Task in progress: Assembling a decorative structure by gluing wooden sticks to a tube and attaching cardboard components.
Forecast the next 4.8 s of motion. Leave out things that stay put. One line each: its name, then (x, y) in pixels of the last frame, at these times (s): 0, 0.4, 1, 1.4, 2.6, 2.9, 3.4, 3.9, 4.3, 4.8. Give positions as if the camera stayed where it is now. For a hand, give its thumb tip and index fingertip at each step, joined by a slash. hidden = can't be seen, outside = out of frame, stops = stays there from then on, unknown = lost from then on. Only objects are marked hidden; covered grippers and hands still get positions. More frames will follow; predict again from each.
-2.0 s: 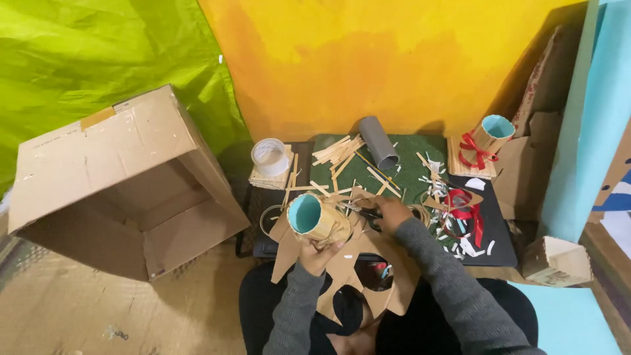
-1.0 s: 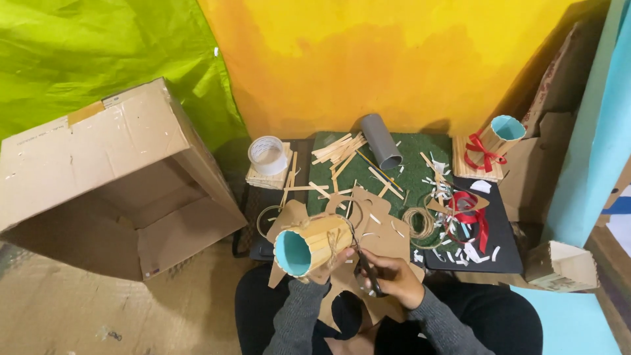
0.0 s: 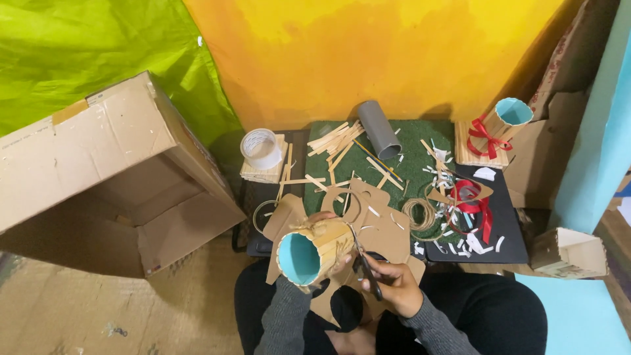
stick-covered tube with twine bow: (315, 252) (323, 258) (321, 257) (316, 255) (316, 260) (310, 258) (323, 266) (307, 264) (310, 260) (308, 258)
left hand: (346, 260)/(332, 216) (339, 250)/(341, 226) (338, 253)/(339, 228) (334, 249)/(338, 227) (331, 265)/(335, 228) (329, 268)/(336, 230) (338, 280)/(349, 243) (327, 259)/(341, 240) (316, 237)/(334, 235) (318, 237)/(332, 229)
right hand: (363, 287)/(358, 257) (367, 283)/(356, 269) (367, 284)/(360, 284) (371, 283)/(363, 287) (363, 286)/(360, 292) (354, 297)/(349, 273) (356, 282)/(350, 264) (358, 292)/(357, 296) (353, 296)/(347, 273) (353, 291)/(345, 276)

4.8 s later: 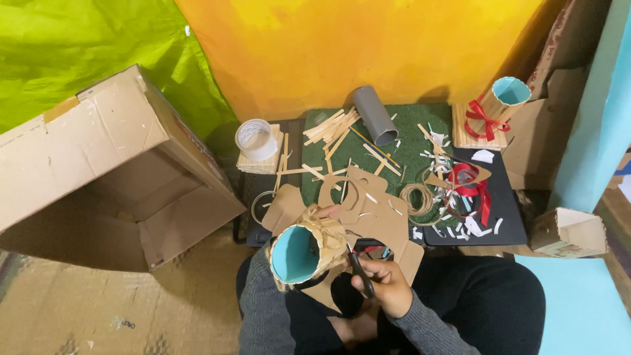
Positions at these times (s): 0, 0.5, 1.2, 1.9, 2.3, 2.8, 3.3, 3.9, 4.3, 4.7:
stick-covered tube with twine bow: (308, 249) (303, 237) (326, 236) (348, 255) (336, 274) (341, 274) (319, 259) (332, 290) (332, 284) (358, 237)
green and black scissors: (358, 266) (376, 241) (373, 187) (386, 192) stops
left hand: (318, 229)/(331, 221) (319, 234)/(332, 244) (321, 216)/(314, 201) (314, 262)/(307, 204) (310, 231)/(330, 228) (310, 228)/(331, 228) (287, 230)/(304, 212) (274, 231)/(321, 204) (305, 231)/(326, 237) (274, 221)/(311, 191)
right hand: (353, 281)/(345, 267) (383, 246)/(364, 240) (380, 201)/(382, 199) (335, 280)/(369, 225) (313, 299)/(340, 258) (315, 301)/(350, 263) (342, 348)/(380, 275) (317, 321)/(317, 290) (315, 326)/(317, 300) (377, 237)/(381, 199)

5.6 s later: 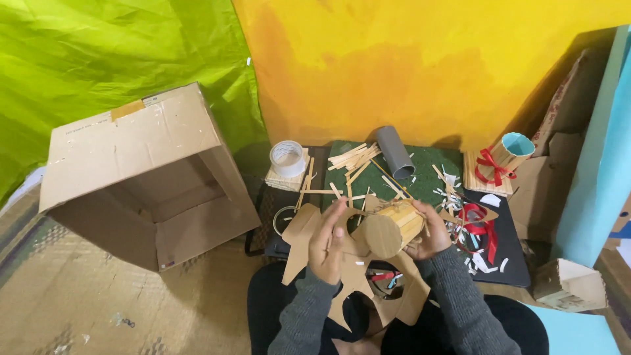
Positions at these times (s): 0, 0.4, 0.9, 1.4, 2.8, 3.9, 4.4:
stick-covered tube with twine bow: (394, 228) (386, 238) (381, 236) (370, 235) (342, 169) (382, 171) (378, 173)
left hand: (339, 229)/(344, 202) (403, 257)/(384, 209) (378, 247)/(362, 195) (377, 265)/(353, 217) (351, 184)/(330, 158) (371, 186)/(368, 176) (339, 227)/(328, 227)
right hand: (418, 197)/(398, 205) (395, 218)/(381, 226) (395, 219)/(378, 223) (363, 225)/(369, 195) (432, 272)/(431, 250) (390, 192)/(395, 180) (406, 234)/(402, 226)

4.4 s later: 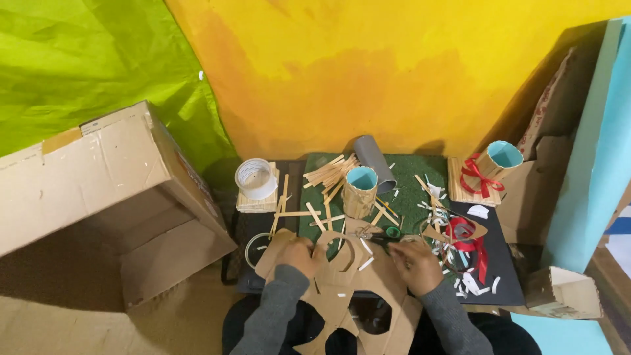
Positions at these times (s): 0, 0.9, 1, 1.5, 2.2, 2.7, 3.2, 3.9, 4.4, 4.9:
green and black scissors: (383, 236) (383, 236) (383, 236) (383, 240) (364, 257) (364, 257) (364, 257) (364, 257) (364, 257) (359, 249)
cardboard ring cutout: (340, 255) (416, 217) (434, 208) (427, 204) stops
large cardboard sheet with holes: (340, 294) (336, 288) (338, 287) (332, 284) (333, 283) (340, 292) stops
coil of jute twine: (413, 244) (413, 244) (413, 244) (411, 244) (407, 245) (409, 240) (352, 232) (304, 254) (300, 256) (318, 263)
left hand: (322, 246)/(310, 245) (274, 279)/(255, 274) (271, 286)/(258, 287) (265, 276)/(256, 268) (345, 300)/(344, 287) (400, 255)/(402, 239) (348, 224)/(346, 221) (300, 263)/(304, 228) (352, 236)/(361, 240) (302, 228)/(315, 232)
right hand: (393, 253)/(389, 244) (428, 231)/(442, 215) (443, 222)/(457, 209) (397, 250)/(397, 233) (405, 264)/(405, 261) (411, 257)/(411, 250) (427, 248)/(424, 242) (431, 238)/(426, 234) (396, 224)/(387, 215) (378, 249)/(369, 235)

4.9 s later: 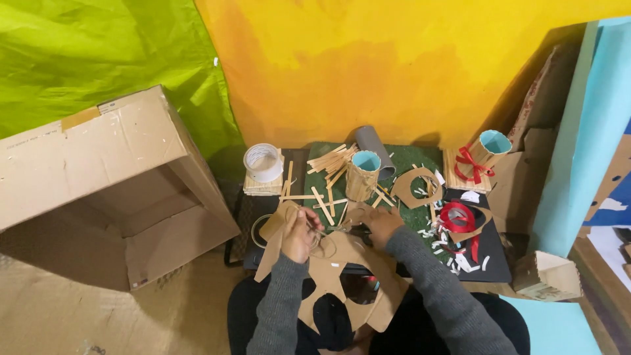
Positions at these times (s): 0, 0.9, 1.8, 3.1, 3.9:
green and black scissors: (355, 229) (406, 205) (395, 233) (374, 224) (406, 203)
coil of jute twine: (315, 243) (305, 232) stops
left hand: (301, 209)/(313, 214) (354, 218)/(354, 219) (363, 215)/(345, 216) (350, 214)/(360, 226) (335, 225)/(335, 216)
right hand: (372, 234)/(363, 221) (418, 209)/(398, 189) (393, 248)/(394, 220) (356, 228)/(370, 209) (401, 220)/(405, 204)

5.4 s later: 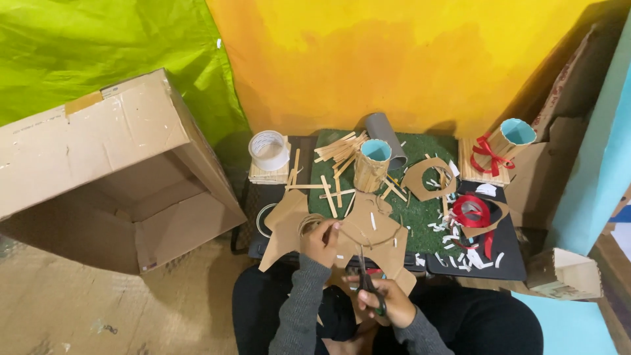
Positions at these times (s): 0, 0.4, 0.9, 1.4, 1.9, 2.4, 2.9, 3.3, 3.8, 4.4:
green and black scissors: (367, 282) (361, 273) (363, 272) (363, 270) (366, 265) (367, 263) (370, 257) (401, 243) (396, 216) (406, 233)
cut length of jute twine: hidden hidden hidden hidden hidden hidden hidden (357, 262) (350, 254) (352, 211)
left hand: (338, 228)/(339, 224) (351, 244)/(351, 228) (347, 247)/(348, 237) (355, 244)/(362, 246) (361, 247)/(358, 256) (359, 245)/(358, 253) (357, 254)/(363, 251) (341, 223)/(344, 226) (329, 210)/(332, 208) (326, 202)/(318, 209)
right hand: (361, 289)/(354, 286) (351, 281)/(357, 291) (352, 284)/(348, 272) (358, 283)/(352, 282) (372, 273)/(353, 266) (382, 264)/(352, 264) (383, 255)/(361, 261) (383, 251)/(405, 230) (387, 225)/(398, 210) (403, 225)/(404, 220)

